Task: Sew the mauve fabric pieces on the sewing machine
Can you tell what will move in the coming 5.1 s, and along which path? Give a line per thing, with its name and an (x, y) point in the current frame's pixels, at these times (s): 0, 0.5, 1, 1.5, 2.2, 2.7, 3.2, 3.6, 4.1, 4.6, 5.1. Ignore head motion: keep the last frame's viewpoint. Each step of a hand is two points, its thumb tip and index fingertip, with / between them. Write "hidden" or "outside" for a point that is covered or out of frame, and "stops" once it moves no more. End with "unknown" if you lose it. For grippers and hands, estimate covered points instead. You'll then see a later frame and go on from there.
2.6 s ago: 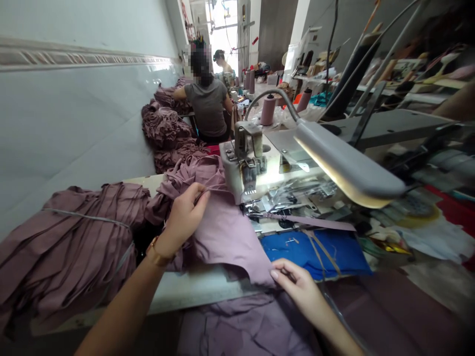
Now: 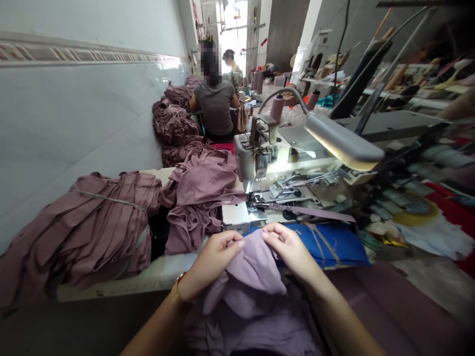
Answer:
mauve fabric piece: (249, 277) (252, 277) (245, 268) (249, 263) (253, 267) (258, 272) (257, 264) (250, 250) (241, 234) (235, 219) (232, 231)
left hand: (244, 242)/(246, 248) (249, 243)/(263, 235) (245, 222)/(254, 215) (245, 218)/(257, 211) (250, 289)/(266, 324) (245, 290)/(247, 302) (241, 251)/(240, 266) (237, 215)/(237, 217) (237, 195)/(237, 176) (236, 182)/(240, 178) (221, 227)/(225, 228)
right hand: (263, 232)/(263, 237) (267, 222)/(258, 229) (258, 243)/(261, 248) (270, 258)/(270, 260) (289, 308)/(288, 307) unknown

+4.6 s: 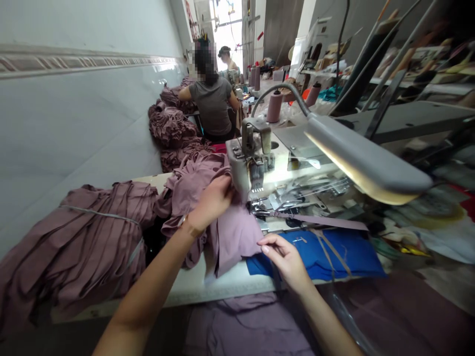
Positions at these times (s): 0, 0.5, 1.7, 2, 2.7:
mauve fabric piece: (232, 232) (228, 246) (220, 214) (214, 205) (208, 242)
left hand: (232, 190)/(236, 185) (216, 244)/(220, 243) (212, 177)/(212, 181) (208, 158)/(208, 163) (179, 260)/(178, 238)
right hand: (262, 246)/(260, 245) (262, 250)/(261, 249) (263, 240)/(257, 232) (262, 233)/(253, 226) (233, 254)/(226, 250)

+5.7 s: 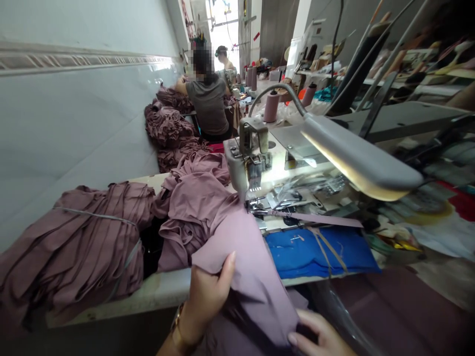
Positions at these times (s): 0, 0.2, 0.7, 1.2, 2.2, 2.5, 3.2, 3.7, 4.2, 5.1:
mauve fabric piece: (245, 262) (244, 261) (231, 236) (226, 227) (240, 251) (230, 236) (216, 207) (207, 202) (200, 197) (194, 210)
mauve fabric piece: hidden hidden hidden hidden hidden hidden hidden (231, 323) (231, 323) (251, 336)
left hand: (232, 255)/(233, 247) (227, 235)/(227, 228) (226, 209)/(223, 191) (218, 192)/(221, 185) (236, 244)/(233, 225) (232, 216)/(230, 195) (233, 219)/(245, 212) (237, 231)/(248, 223) (215, 210)/(215, 198) (241, 329)/(254, 301)
right hand: (287, 328)/(278, 306) (283, 300)/(276, 274) (264, 264)/(258, 259) (257, 245)/(256, 245) (274, 282)/(271, 283) (261, 255)/(261, 247) (257, 232)/(250, 232) (258, 233)/(250, 225) (259, 297)/(253, 298) (269, 314)/(264, 322)

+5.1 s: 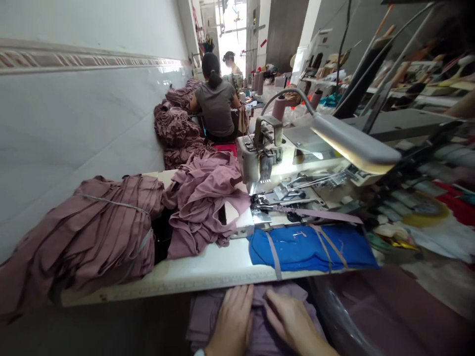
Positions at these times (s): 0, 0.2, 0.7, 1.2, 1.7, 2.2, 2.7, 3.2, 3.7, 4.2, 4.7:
mauve fabric piece: (256, 316) (258, 314) (256, 307) (261, 325) (258, 294) (266, 297) (252, 274) (249, 270) (246, 268) (247, 261) (249, 254)
left hand: (244, 316)/(257, 291) (248, 317)/(255, 311) (248, 258)/(255, 269) unknown
right hand: (272, 302)/(267, 310) (276, 309)/(273, 317) (273, 258)/(269, 246) (294, 311)/(287, 301) (291, 289)/(283, 276) (274, 268)/(269, 245) (260, 247)/(262, 254) (270, 253)/(271, 240) (266, 240)/(267, 247) (266, 240)/(268, 247) (264, 231)/(264, 239)

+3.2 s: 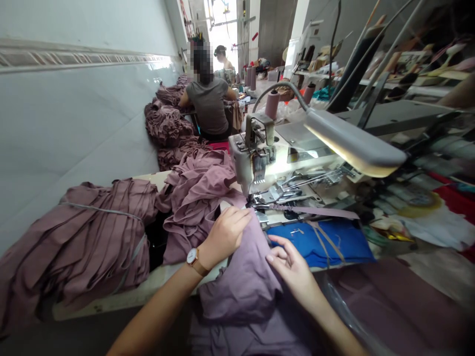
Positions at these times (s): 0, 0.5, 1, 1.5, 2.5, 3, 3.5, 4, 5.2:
mauve fabric piece: (245, 277) (243, 276) (243, 271) (244, 263) (247, 265) (249, 256) (244, 245) (235, 226) (225, 204)
left hand: (241, 225)/(256, 217) (242, 224)/(256, 215) (241, 217)/(254, 210) (236, 190)/(246, 190) (234, 255)/(231, 271) (229, 205)/(221, 219) (236, 192)/(230, 165) (233, 166)/(239, 147) (205, 162)/(204, 164)
right hand: (268, 254)/(268, 240) (263, 242)/(265, 248) (263, 241)/(265, 248) (261, 231)/(261, 239) (293, 326)/(292, 325) (289, 311)/(291, 312) (280, 276)/(274, 273) (262, 236)/(260, 236) (264, 230)/(254, 222)

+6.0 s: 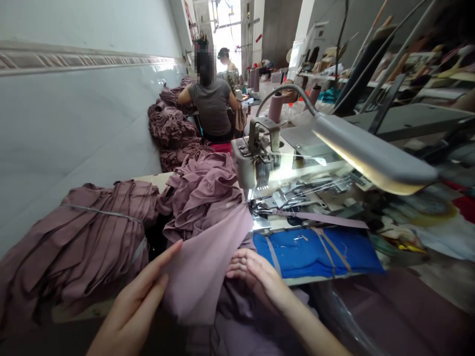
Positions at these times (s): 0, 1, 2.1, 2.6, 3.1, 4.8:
mauve fabric piece: (208, 262) (242, 274) (238, 264) (236, 276) (250, 278) (233, 218)
left hand: (168, 279)/(177, 251) (246, 229)/(259, 220) (212, 250)/(214, 243) (221, 265)/(222, 266) (232, 258)/(226, 280) (224, 159)/(230, 151)
right hand: (247, 261)/(234, 257) (270, 275)/(261, 272) (257, 326)/(249, 322) unknown

